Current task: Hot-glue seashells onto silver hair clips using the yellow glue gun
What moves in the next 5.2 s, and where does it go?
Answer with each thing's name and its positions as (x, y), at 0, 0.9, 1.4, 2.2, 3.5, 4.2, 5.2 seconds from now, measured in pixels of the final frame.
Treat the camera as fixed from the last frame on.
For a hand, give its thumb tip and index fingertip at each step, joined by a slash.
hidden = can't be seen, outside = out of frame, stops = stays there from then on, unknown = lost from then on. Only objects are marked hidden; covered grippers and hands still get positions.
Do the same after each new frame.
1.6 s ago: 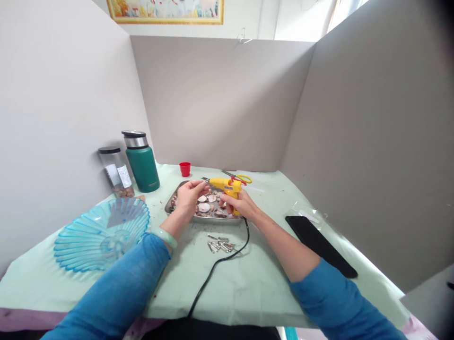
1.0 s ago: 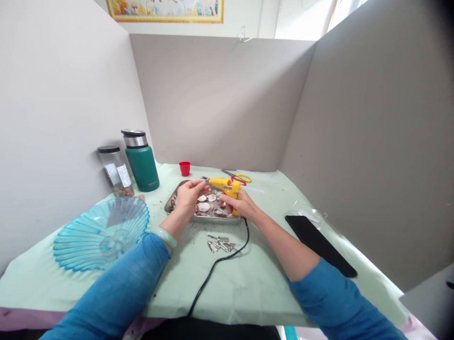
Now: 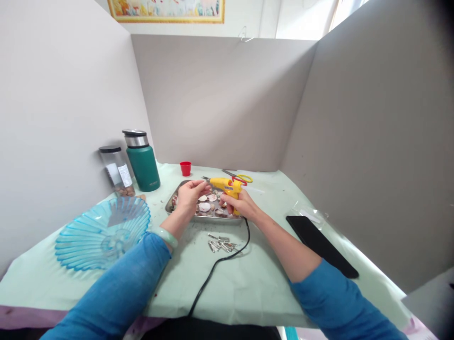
yellow glue gun: (228, 186) (230, 186) (226, 187) (223, 195) (235, 180) stops
silver hair clip: (206, 183) (206, 182) (204, 182) (199, 182) (218, 187) stops
left hand: (208, 182)/(204, 183) (208, 181)/(203, 183) (209, 182)/(204, 183) (202, 180)/(198, 181) (218, 188)/(215, 187) stops
right hand: (220, 196)/(222, 202) (220, 195)/(222, 201) (219, 196)/(222, 203) (228, 205)/(229, 199) (221, 187)/(224, 188) stops

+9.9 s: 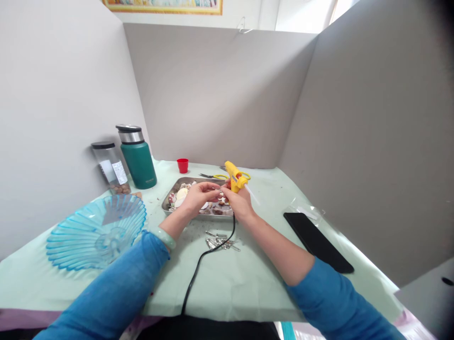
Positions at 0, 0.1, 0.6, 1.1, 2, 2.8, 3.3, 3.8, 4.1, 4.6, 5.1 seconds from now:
yellow glue gun: (236, 177) (235, 177) (235, 177) (236, 177) (238, 177) (234, 177) (237, 177) (234, 177) (230, 179) stops
silver hair clip: (220, 189) (220, 189) (220, 189) (221, 189) (220, 189) (216, 187) (217, 186) (214, 185) (208, 182) (206, 181) (205, 180)
small pale seashell: hidden hidden hidden hidden (221, 189) (218, 186) (218, 186) (216, 185) (210, 182) hidden hidden
left hand: (224, 192)/(221, 189) (224, 192)/(220, 187) (223, 192)/(219, 189) (223, 193)/(221, 185) (221, 189)/(219, 186) (219, 186)/(216, 186) (218, 186)/(214, 187) (214, 183)/(211, 184) (211, 181)/(207, 182) (209, 181)/(204, 181) (207, 180)/(202, 180)
right hand: (222, 189)/(226, 182) (222, 188)/(226, 182) (223, 188)/(226, 182) (223, 188)/(227, 183) (225, 185)/(229, 182) (220, 186)/(225, 183) (221, 185)/(227, 182) (221, 186)/(226, 183) (220, 183)/(220, 190) (220, 185)/(219, 194) (218, 187)/(218, 196)

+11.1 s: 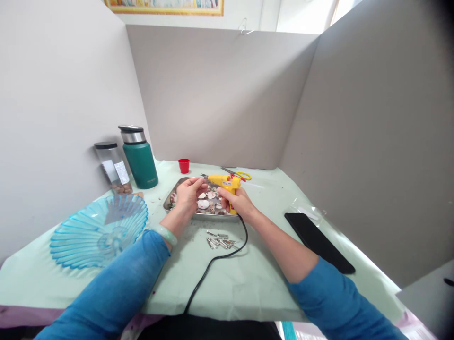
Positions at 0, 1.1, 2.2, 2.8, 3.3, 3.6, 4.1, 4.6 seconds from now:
yellow glue gun: hidden (228, 181) (214, 193) (213, 194) (231, 176) stops
silver hair clip: (204, 179) (205, 179) (201, 178) (197, 178) (209, 179) (213, 182) stops
left hand: (206, 178)/(202, 180) (206, 178)/(202, 179) (201, 176)/(198, 177) (197, 175)/(194, 177) (209, 179)/(205, 179) (212, 182)/(209, 182) (216, 183)/(213, 182) (216, 184)/(213, 184)

